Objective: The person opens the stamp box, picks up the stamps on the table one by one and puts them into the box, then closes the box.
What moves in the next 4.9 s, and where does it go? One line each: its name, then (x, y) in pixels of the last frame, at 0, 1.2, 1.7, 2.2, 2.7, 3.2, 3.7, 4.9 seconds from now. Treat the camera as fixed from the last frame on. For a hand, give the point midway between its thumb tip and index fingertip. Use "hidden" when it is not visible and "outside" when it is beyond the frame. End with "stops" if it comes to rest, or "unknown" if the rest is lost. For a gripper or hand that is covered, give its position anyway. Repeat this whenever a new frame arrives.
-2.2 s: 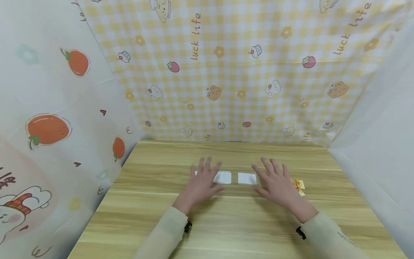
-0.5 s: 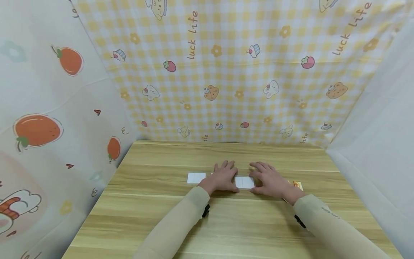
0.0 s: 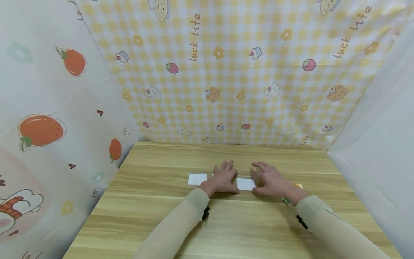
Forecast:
clear plastic box lid: (246, 181) (250, 167) stops
right hand: (250, 184) (255, 168) (252, 165) (252, 166) (252, 167) (252, 166) (254, 164) (277, 182)

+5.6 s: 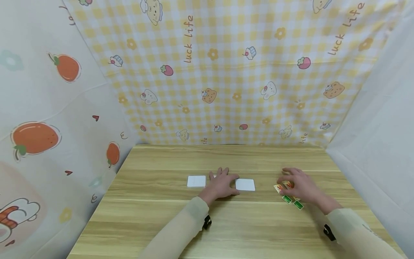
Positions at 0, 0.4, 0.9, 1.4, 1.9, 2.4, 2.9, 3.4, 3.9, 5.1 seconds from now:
yellow and red stamp: (279, 189) (280, 188) (280, 189) (279, 188) (277, 186) (272, 184) (265, 183) (255, 182) (250, 184) (249, 184)
right hand: (277, 190) (278, 190) (278, 191) (277, 190) (274, 188) (269, 185) (262, 185) (252, 184) (247, 186) (247, 186)

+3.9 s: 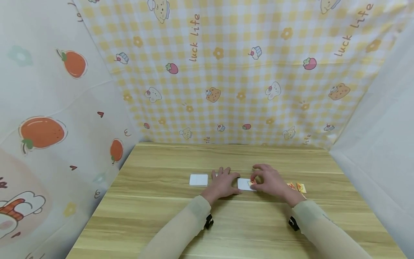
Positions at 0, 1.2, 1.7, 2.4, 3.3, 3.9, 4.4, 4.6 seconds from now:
right hand: (250, 186) (250, 186) (248, 185) (248, 185) (248, 185) (256, 178) (272, 170) (279, 171)

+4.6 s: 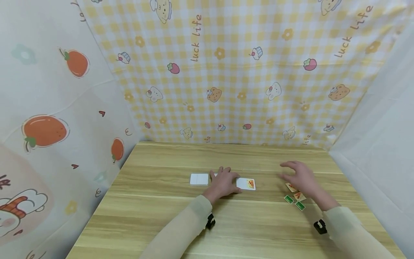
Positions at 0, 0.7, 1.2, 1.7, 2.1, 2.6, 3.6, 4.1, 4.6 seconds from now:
yellow and red stamp: (291, 187) (291, 187) (291, 186) (290, 186) (290, 184) (291, 179) (279, 179) (269, 180) (261, 180)
right hand: (279, 171) (289, 183) (289, 187) (289, 189) (289, 183) (290, 179) (278, 177) (268, 179) (260, 178)

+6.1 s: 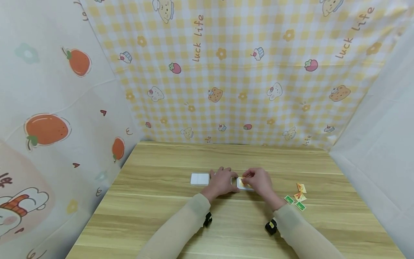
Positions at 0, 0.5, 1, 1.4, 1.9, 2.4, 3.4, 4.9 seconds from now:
left hand: (237, 186) (237, 186) (237, 185) (238, 186) (237, 185) (237, 181) (216, 181) (216, 183)
right hand: (241, 180) (241, 180) (240, 180) (241, 181) (241, 181) (241, 176) (227, 179) (225, 183)

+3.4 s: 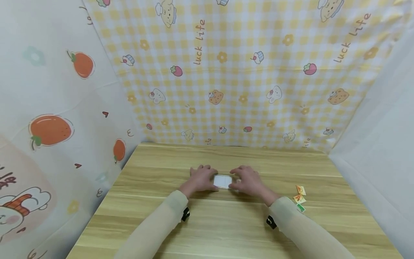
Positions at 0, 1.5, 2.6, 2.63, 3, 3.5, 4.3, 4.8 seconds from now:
clear plastic box lid: (223, 181) (223, 182) (223, 180) (223, 180) (226, 172) (226, 164) stops
right hand: (227, 181) (225, 184) (227, 183) (227, 183) (230, 176) (228, 166) stops

